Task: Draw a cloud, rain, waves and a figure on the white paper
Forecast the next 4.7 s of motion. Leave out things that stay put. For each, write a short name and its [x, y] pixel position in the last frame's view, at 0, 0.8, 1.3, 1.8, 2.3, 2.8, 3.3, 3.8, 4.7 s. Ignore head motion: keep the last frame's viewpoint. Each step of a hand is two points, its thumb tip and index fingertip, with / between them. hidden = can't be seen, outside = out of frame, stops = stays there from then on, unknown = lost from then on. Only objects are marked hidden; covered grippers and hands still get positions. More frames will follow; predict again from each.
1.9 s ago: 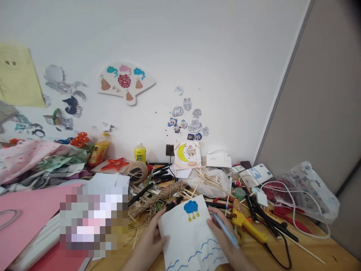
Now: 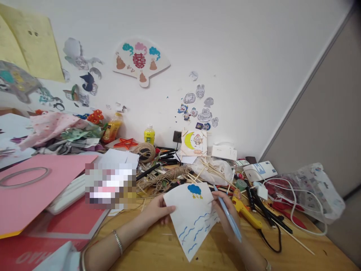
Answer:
light blue pen: [230, 218] [218, 229] [213, 226] [212, 223] [214, 225] [214, 226] [220, 227] [211, 236] [213, 236]
left hand: [178, 206]/[176, 201] [175, 212]/[179, 210] [183, 236]/[187, 209] [186, 247]/[194, 222] [187, 246]/[194, 219] [187, 245]/[192, 223] [185, 239]/[190, 222] stops
right hand: [213, 200]/[211, 195] [195, 221]/[195, 225] [192, 227]/[196, 237] [196, 222]/[195, 236] [197, 221]/[195, 237] [197, 221]/[195, 237] [193, 222]/[197, 231] [187, 234]/[196, 248] [189, 230]/[197, 246]

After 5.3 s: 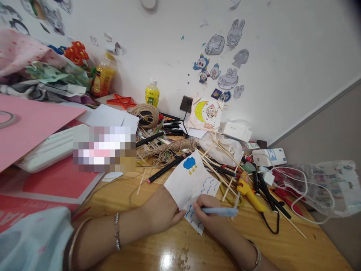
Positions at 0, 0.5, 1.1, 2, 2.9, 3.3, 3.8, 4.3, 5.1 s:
left hand: [186, 212]/[188, 199] [185, 212]/[188, 199] [186, 211]/[190, 196] [179, 206]/[180, 199] stops

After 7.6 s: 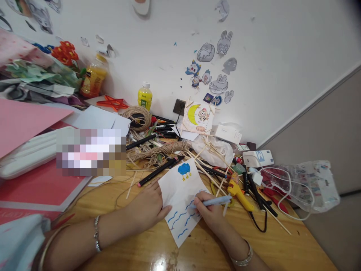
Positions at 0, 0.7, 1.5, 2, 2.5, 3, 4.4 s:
light blue pen: [211, 202] [211, 203] [213, 201] [214, 199] [215, 196] [215, 195] [213, 192]
left hand: [172, 205]/[172, 193] [170, 207]/[169, 196] [170, 206]/[168, 193] [171, 206]/[168, 194] [170, 206]/[169, 191] [170, 206]/[169, 191] [162, 201]/[167, 185]
right hand: [193, 197]/[198, 211] [192, 198]/[197, 212] [197, 195]/[200, 208] [199, 192]/[202, 206] [201, 191]/[203, 203] [202, 190]/[204, 202] [197, 190]/[200, 200]

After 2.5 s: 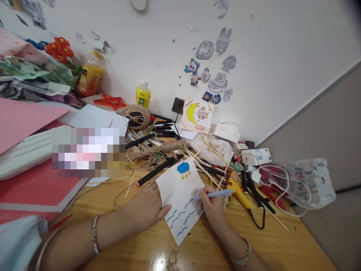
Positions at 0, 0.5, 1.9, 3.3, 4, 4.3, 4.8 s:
white paper with cloud and wave drawing: [182, 198] [181, 198] [179, 204] stops
left hand: [169, 205]/[168, 190] [169, 205]/[169, 190] [161, 200]/[166, 184] stops
right hand: [200, 190]/[202, 202] [201, 189]/[203, 201] [196, 188]/[199, 199] [198, 191]/[201, 202] [201, 189]/[204, 199] [202, 188]/[205, 198] [204, 189]/[209, 198]

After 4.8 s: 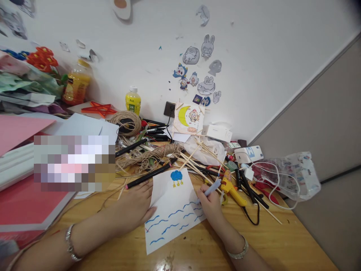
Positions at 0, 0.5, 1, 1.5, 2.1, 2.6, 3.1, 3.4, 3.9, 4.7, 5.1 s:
white paper with cloud and wave drawing: [174, 210] [170, 197] [161, 190] [154, 206] [155, 203] [156, 206] [155, 206] [167, 219] [174, 222] [182, 229] [182, 230]
light blue pen: [210, 190] [223, 194] [211, 204] [203, 223] [210, 202] [205, 198] [203, 203] [205, 206] [206, 209] [196, 211] [198, 210]
left hand: [155, 206]/[159, 190] [159, 190]/[162, 187] [152, 182]/[159, 170] [149, 180]/[154, 164] [165, 238]/[177, 218] [161, 243]/[179, 215] [161, 249]/[178, 219] [160, 238]/[176, 210] [157, 205]/[167, 183] [166, 219]/[179, 196] [166, 220]/[178, 195]
right hand: [198, 191]/[204, 200] [208, 184]/[207, 192] [194, 192]/[187, 189] [184, 209]/[175, 206] [192, 190]/[190, 190] [189, 194]/[190, 206] [187, 196]/[188, 208] [189, 198]/[181, 190] [192, 198]/[185, 193] [175, 213]/[177, 213] [177, 208]/[182, 211]

